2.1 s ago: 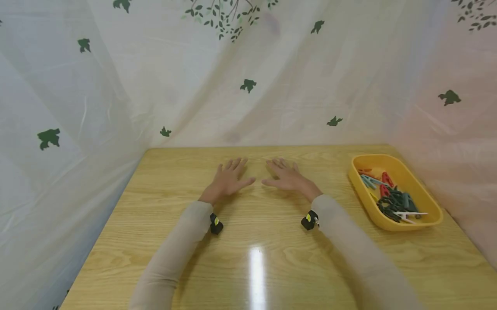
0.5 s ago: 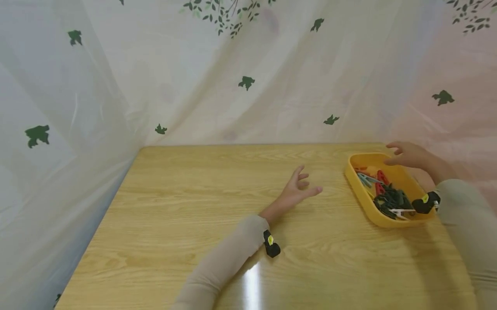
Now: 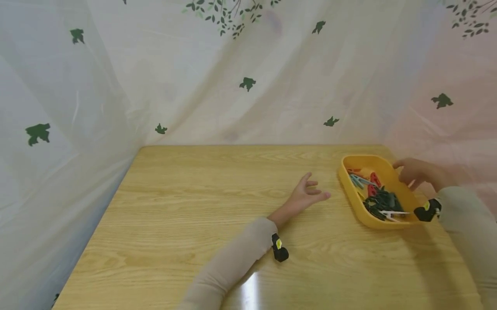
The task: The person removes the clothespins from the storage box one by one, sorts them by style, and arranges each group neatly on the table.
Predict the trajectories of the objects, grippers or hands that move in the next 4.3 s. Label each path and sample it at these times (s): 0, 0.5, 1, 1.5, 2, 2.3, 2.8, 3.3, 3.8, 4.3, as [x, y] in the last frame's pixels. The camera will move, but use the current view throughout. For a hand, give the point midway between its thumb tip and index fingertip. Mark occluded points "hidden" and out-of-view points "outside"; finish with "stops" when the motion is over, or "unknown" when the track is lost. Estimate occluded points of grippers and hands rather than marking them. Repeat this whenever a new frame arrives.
yellow plastic storage box: [379, 191] [344, 186] [315, 180] [269, 174] [244, 170] [238, 169] stops
left hand: [320, 181] [317, 179] [287, 170] [244, 165] [219, 161] [214, 160] stops
right hand: [396, 175] [360, 170] [334, 166] [292, 161] [267, 157] [262, 156] [262, 157] [245, 160] [232, 177] [230, 184]

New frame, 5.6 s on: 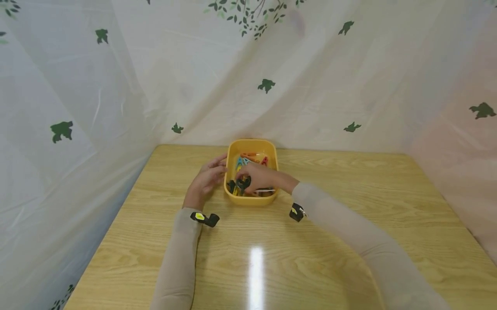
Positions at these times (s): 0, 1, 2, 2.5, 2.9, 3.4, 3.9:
dark green clothespin: [243, 183] [269, 160] [294, 163] [289, 165] stops
right hand: [241, 186] [268, 160] [293, 164] [288, 166] stops

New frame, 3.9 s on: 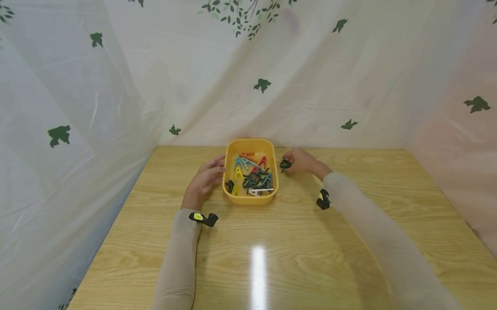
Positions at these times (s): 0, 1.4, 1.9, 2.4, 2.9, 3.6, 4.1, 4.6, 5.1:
dark green clothespin: hidden [253, 177] [252, 177] [253, 178] [253, 177] [253, 178] [256, 171] [283, 159] [302, 160]
right hand: [285, 165] [249, 177] [250, 182] [247, 181] [248, 181] [248, 182] [254, 174] [282, 162] [302, 163]

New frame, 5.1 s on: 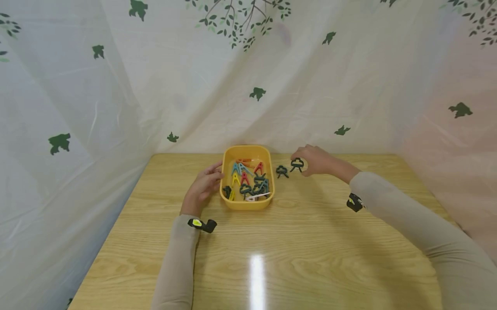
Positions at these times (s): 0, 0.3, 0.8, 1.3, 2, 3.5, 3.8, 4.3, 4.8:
right hand: [297, 167] [300, 168] [298, 170] [296, 171] [294, 172] [270, 165] [253, 174] [244, 189] [243, 190]

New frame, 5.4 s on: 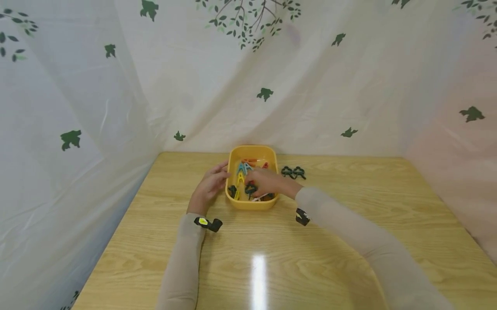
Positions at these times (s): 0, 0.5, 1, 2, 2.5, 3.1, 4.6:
dark green clothespin: [251, 189] [249, 187] [246, 177] [295, 158] [316, 164] [315, 169] [310, 172]
right hand: [249, 190] [247, 188] [244, 179] [293, 159] [314, 164] [313, 170] [309, 172]

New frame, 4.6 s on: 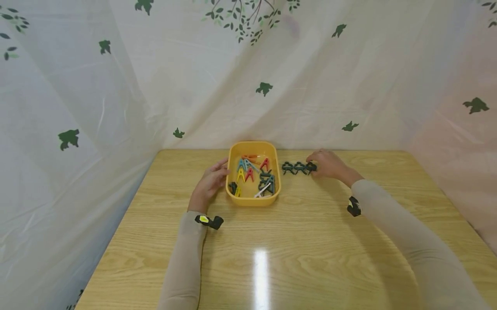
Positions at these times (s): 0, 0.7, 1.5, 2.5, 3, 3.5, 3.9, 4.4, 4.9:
dark green clothespin: [266, 176] [266, 176] [266, 176] [264, 175] [260, 177] [260, 177] [260, 177] [259, 172] [287, 156]
right hand: [310, 167] [293, 162] [265, 171] [264, 169] [262, 172] [261, 173] [263, 174] [265, 168] [294, 155]

